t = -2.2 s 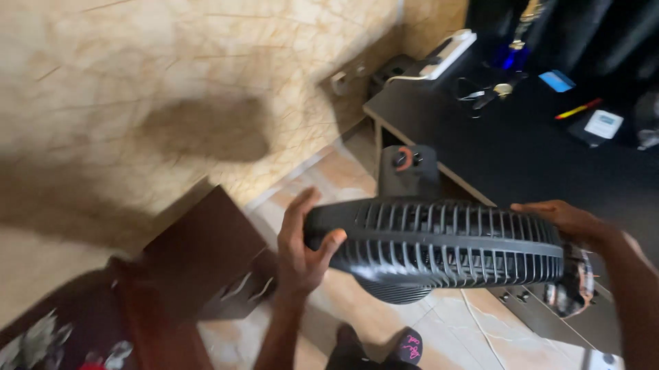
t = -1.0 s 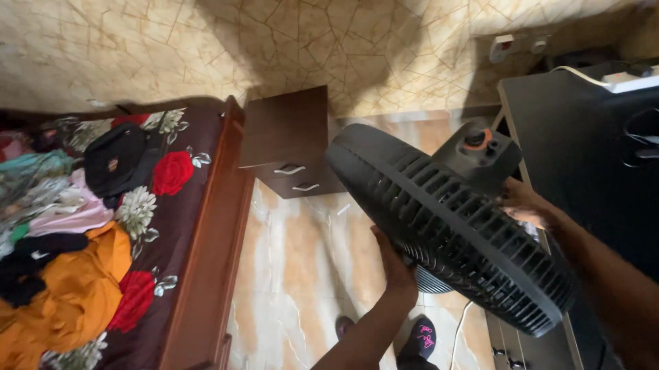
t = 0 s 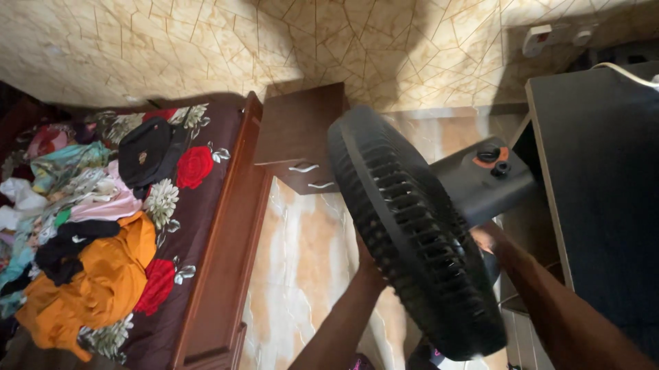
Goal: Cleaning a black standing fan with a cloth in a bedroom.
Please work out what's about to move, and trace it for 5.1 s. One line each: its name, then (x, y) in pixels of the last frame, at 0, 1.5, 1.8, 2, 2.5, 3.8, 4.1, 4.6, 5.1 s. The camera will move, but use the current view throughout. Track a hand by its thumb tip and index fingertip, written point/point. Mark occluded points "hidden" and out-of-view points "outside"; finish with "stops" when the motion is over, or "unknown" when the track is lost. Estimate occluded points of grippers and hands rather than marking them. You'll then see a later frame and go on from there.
black standing fan: (427, 221) (378, 160) (348, 148) (274, 128) (211, 127) (211, 127) (211, 127) (211, 127) (351, 142)
plaid cleaning cloth: (481, 241) (411, 268) (391, 260) (367, 242) (346, 222) (335, 231) (339, 222) (397, 187) (456, 184)
left hand: (318, 269)/(336, 253) (382, 58)/(394, 88) (339, 39)/(376, 76) (323, 91)/(319, 47) (344, 201)/(354, 198) (309, 139)/(331, 148) (328, 184)/(340, 179) (352, 114)/(355, 95) (502, 46)/outside
right hand: (459, 231)/(451, 219) (438, 257)/(445, 251) (424, 248)/(421, 245) (372, 229)/(377, 226) (365, 208)/(369, 196) (365, 224)/(371, 226) (429, 209)/(411, 197) (434, 170)/(438, 160) (521, 139)/(509, 139)

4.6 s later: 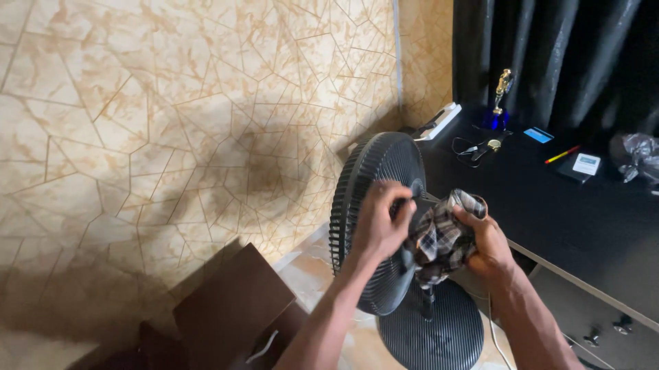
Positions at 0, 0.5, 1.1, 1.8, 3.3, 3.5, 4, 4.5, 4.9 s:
black standing fan: (396, 257) (419, 223) (440, 190) (440, 185) (433, 200) (434, 198) (430, 196) (432, 194) (434, 192)
plaid cleaning cloth: (445, 236) (447, 218) (438, 212) (429, 197) (438, 192) (438, 193) (433, 183) (433, 191) (434, 185)
left hand: (413, 204)/(407, 193) (415, 140)/(381, 123) (413, 148)/(393, 124) (418, 149)/(398, 123) (413, 152)/(395, 129) stops
right hand: (458, 206)/(448, 203) (452, 172)/(444, 178) (433, 174)/(426, 178) (434, 150)/(430, 150) (437, 174)/(430, 181) (440, 177)/(432, 184) (431, 153)/(426, 153) (432, 177)/(426, 187) (434, 174)/(428, 184)

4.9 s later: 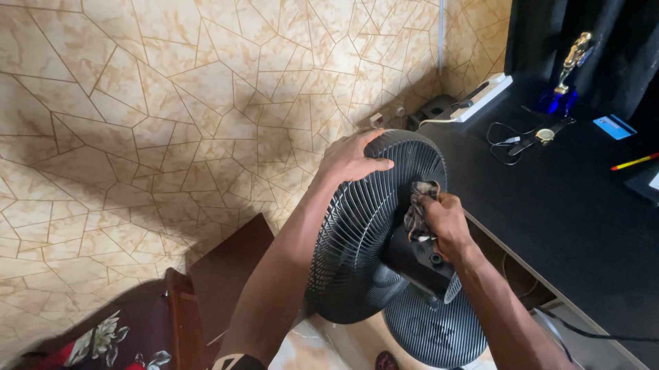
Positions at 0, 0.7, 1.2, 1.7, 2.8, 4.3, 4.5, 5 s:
plaid cleaning cloth: (420, 209) (426, 187) (419, 206) (419, 204) (413, 204) (419, 194) (427, 195) (413, 208)
right hand: (421, 196)/(413, 206) (427, 149)/(416, 151) (427, 196)/(418, 202) (425, 196)/(416, 204) (410, 190)/(413, 182) (418, 152)/(419, 147) (418, 145)/(420, 139) (413, 178)/(414, 171)

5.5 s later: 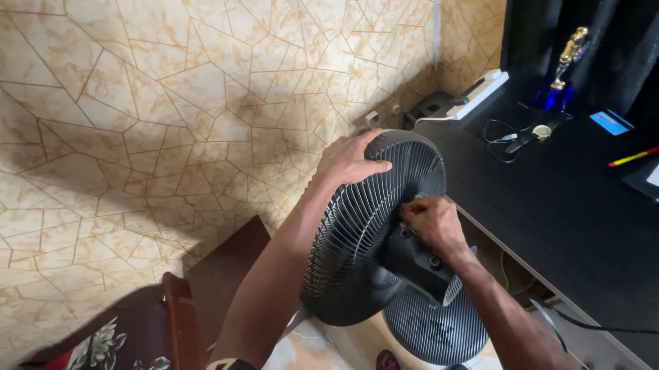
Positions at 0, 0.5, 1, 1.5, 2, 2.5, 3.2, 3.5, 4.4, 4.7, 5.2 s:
plaid cleaning cloth: (409, 222) (410, 210) (409, 206) (413, 200) (417, 193) (420, 206) (407, 207) (407, 208) (427, 186) (417, 202) (407, 204)
right hand: (411, 216)/(407, 210) (408, 192)/(410, 185) (415, 184)/(411, 179) (414, 166)/(416, 167) (415, 143)/(418, 141) (412, 179)/(412, 174) (409, 191)/(413, 184) (409, 185)/(414, 181) (428, 135)/(427, 134) (409, 159)/(410, 155) (403, 192)/(402, 189)

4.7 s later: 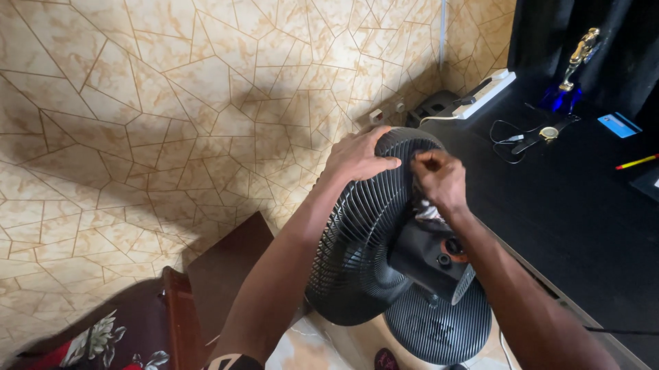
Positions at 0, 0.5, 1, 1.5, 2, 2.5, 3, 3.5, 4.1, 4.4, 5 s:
plaid cleaning cloth: (424, 203) (414, 206) (413, 208) (417, 202) (416, 206) (415, 207) (412, 213) (406, 216) (411, 213) (406, 215) (417, 204)
right hand: (417, 161)/(418, 156) (410, 194)/(409, 190) (412, 189)/(412, 180) (413, 164)/(417, 155) (415, 168)/(414, 162) (414, 148)/(416, 148) (417, 196)/(418, 197) (414, 194)/(410, 185) (409, 176)/(410, 170) (408, 199)/(406, 185) (408, 152)/(410, 145)

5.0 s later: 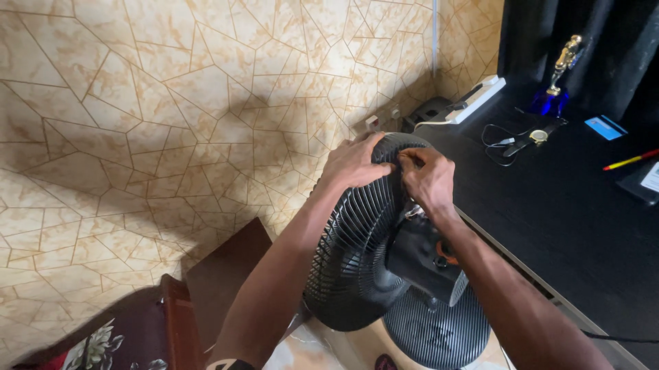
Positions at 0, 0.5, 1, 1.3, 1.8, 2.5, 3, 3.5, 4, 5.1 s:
plaid cleaning cloth: (413, 208) (408, 209) (407, 219) (400, 224) (407, 216) (408, 213) (414, 197) (405, 212) (407, 222) (398, 218)
left hand: (391, 172)/(380, 131) (391, 170)/(380, 130) (390, 148)/(379, 132) (389, 148)/(378, 132) (389, 149)/(378, 130) (389, 149)/(379, 132) (388, 153)/(379, 133) (387, 140)/(379, 137) stops
right hand: (403, 157)/(404, 150) (406, 145)/(411, 147) (406, 190)/(405, 184) (405, 217)/(399, 210) (398, 169)/(408, 166) (397, 180)/(397, 172) (402, 144)/(405, 142) (397, 173)/(390, 156) (399, 192)/(395, 186) (399, 215)/(400, 208)

